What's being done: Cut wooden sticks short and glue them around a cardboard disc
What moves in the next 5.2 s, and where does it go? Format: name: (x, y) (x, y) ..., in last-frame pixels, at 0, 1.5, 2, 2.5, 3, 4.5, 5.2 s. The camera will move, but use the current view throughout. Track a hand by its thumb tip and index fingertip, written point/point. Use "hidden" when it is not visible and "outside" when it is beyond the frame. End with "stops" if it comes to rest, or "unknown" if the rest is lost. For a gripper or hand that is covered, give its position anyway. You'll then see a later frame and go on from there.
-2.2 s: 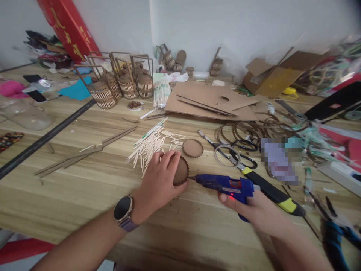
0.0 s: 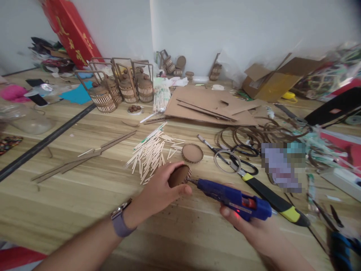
blue hot glue gun: (234, 199) (229, 198) (214, 173) (200, 167) (198, 173) stops
cardboard disc with corrugated rim: (179, 177) (176, 172) (189, 207) (185, 204) (185, 204) (179, 192) (180, 191)
short wooden stick: hidden hidden (172, 167) (173, 169) (196, 180) (190, 203) (188, 201)
left hand: (194, 189)/(186, 163) (182, 173)/(183, 164) (200, 250)/(205, 201) (167, 169)/(165, 174) (186, 180)/(186, 184) (176, 207)/(180, 185) (177, 205)/(179, 186)
right hand: (218, 202)/(216, 204) (215, 200)/(218, 205) (213, 181)/(214, 174) (207, 176)/(202, 161) (201, 183)/(198, 172) (192, 202)/(189, 204) (189, 201)/(187, 204)

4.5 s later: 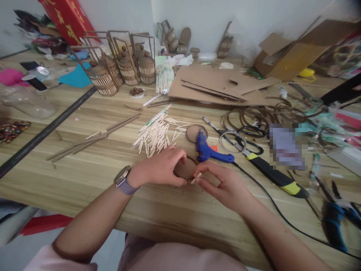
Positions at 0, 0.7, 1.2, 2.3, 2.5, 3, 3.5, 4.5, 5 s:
blue hot glue gun: (206, 150) (206, 150) (206, 150) (206, 150) (206, 150) (214, 147) (240, 172) (221, 182) (220, 182)
cardboard disc with corrugated rim: (185, 169) (185, 169) (185, 169) (186, 168) (186, 168) (185, 166) (184, 160) stops
short wooden stick: (196, 178) (194, 177) (191, 177) (189, 177) (189, 178) (188, 176) (187, 170) stops
left hand: (183, 182)/(185, 163) (183, 180)/(185, 164) (185, 181)/(186, 165) (187, 182)/(189, 161) (189, 182)/(189, 162) (186, 177)/(189, 158) (187, 171)/(188, 152) stops
right hand: (198, 177)/(196, 179) (195, 176)/(193, 179) (191, 178)/(191, 181) (189, 178)/(188, 182) (196, 173)/(196, 163) (217, 153)/(212, 139) (225, 174)/(233, 180) (211, 184)/(223, 191) (210, 184)/(220, 190)

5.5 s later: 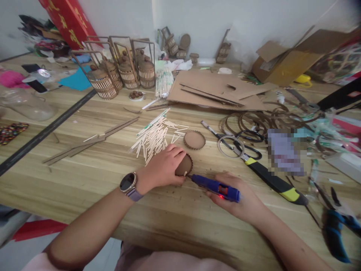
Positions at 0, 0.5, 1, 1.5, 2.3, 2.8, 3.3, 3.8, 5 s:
blue hot glue gun: (217, 188) (217, 188) (218, 188) (231, 163) (215, 143) stops
short wooden stick: hidden hidden hidden hidden hidden (186, 148) (205, 162) (191, 173) (189, 174)
short wooden stick: hidden hidden hidden hidden (159, 171) (168, 185) stops
left hand: (185, 176)/(187, 158) (184, 175)/(187, 158) (184, 176)/(186, 158) (185, 178)/(188, 156) (163, 147)/(161, 152) (182, 150)/(184, 149) (190, 159)/(186, 153) (184, 181)/(188, 150) (184, 180)/(190, 155)
right hand: (208, 189)/(219, 197) (208, 189)/(217, 196) (208, 189)/(219, 197) (215, 165)/(217, 168) (216, 155)/(215, 147) (210, 161)/(204, 153) (205, 164)/(200, 163) (195, 172)/(187, 173) (191, 174)/(186, 175)

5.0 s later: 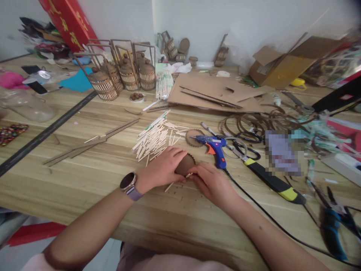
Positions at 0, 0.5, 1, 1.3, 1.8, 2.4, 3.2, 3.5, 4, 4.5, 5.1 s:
blue hot glue gun: (215, 146) (215, 146) (215, 146) (215, 146) (215, 146) (217, 147) (233, 145) (232, 163) (216, 181) (213, 181) (212, 181)
cardboard disc with corrugated rim: (184, 166) (185, 166) (182, 156) (164, 136) (160, 133) (177, 147) (181, 164) stops
short wooden stick: (187, 175) (188, 176) (183, 163) (164, 140) (158, 139) (175, 155) (179, 173) stops
short wooden stick: (190, 175) (191, 174) (186, 162) (167, 138) (161, 136) (178, 153) (183, 172) stops
short wooden stick: (169, 187) (169, 187) (169, 187) (166, 166) hidden hidden hidden hidden hidden hidden hidden
left hand: (185, 181)/(190, 156) (190, 181)/(191, 153) (185, 165)/(185, 142) (171, 142)/(165, 123) (169, 140)/(162, 121) (183, 157)/(182, 133) (181, 176)/(191, 154) (181, 177)/(190, 153) (182, 178)/(189, 153) stops
right hand: (192, 174)/(187, 176) (194, 174)/(187, 174) (205, 172)/(193, 171) (160, 211)/(150, 194) (153, 160)/(149, 155) (216, 144)/(223, 149) (224, 154)/(221, 155) (221, 168)/(220, 176) (210, 186)/(215, 191) (208, 186)/(216, 192) (207, 186)/(214, 191)

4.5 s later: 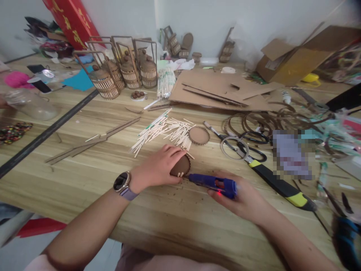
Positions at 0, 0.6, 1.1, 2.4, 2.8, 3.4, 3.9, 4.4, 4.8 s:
blue hot glue gun: (214, 184) (214, 185) (213, 185) (219, 144) stops
short wooden stick: (191, 156) (191, 156) (191, 156) (191, 156) (188, 154) (195, 162) (190, 167) (182, 176) (182, 177)
right hand: (209, 189)/(217, 195) (208, 188)/(215, 193) (208, 188)/(214, 193) (223, 151)/(222, 152) (195, 155)/(192, 154) (204, 163)/(198, 162) (193, 169)/(193, 172) (186, 176)/(185, 179) (185, 176)/(187, 180)

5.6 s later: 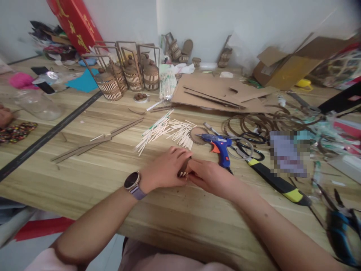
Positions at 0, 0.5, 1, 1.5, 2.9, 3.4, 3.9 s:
blue hot glue gun: (221, 145) (220, 146) (227, 143) (220, 171) (209, 176) (208, 177) (227, 160)
cardboard disc with corrugated rim: (184, 166) (184, 166) (179, 162) stops
short wooden stick: (187, 173) (187, 174) (182, 170) stops
left hand: (185, 177)/(195, 156) (185, 177)/(193, 156) (179, 172)/(187, 151) stops
right hand: (189, 175)/(188, 178) (221, 150)/(225, 156) (226, 156)/(228, 156) (210, 179)/(210, 180) (203, 181)/(208, 186) (204, 180)/(209, 186) (215, 163)/(217, 167)

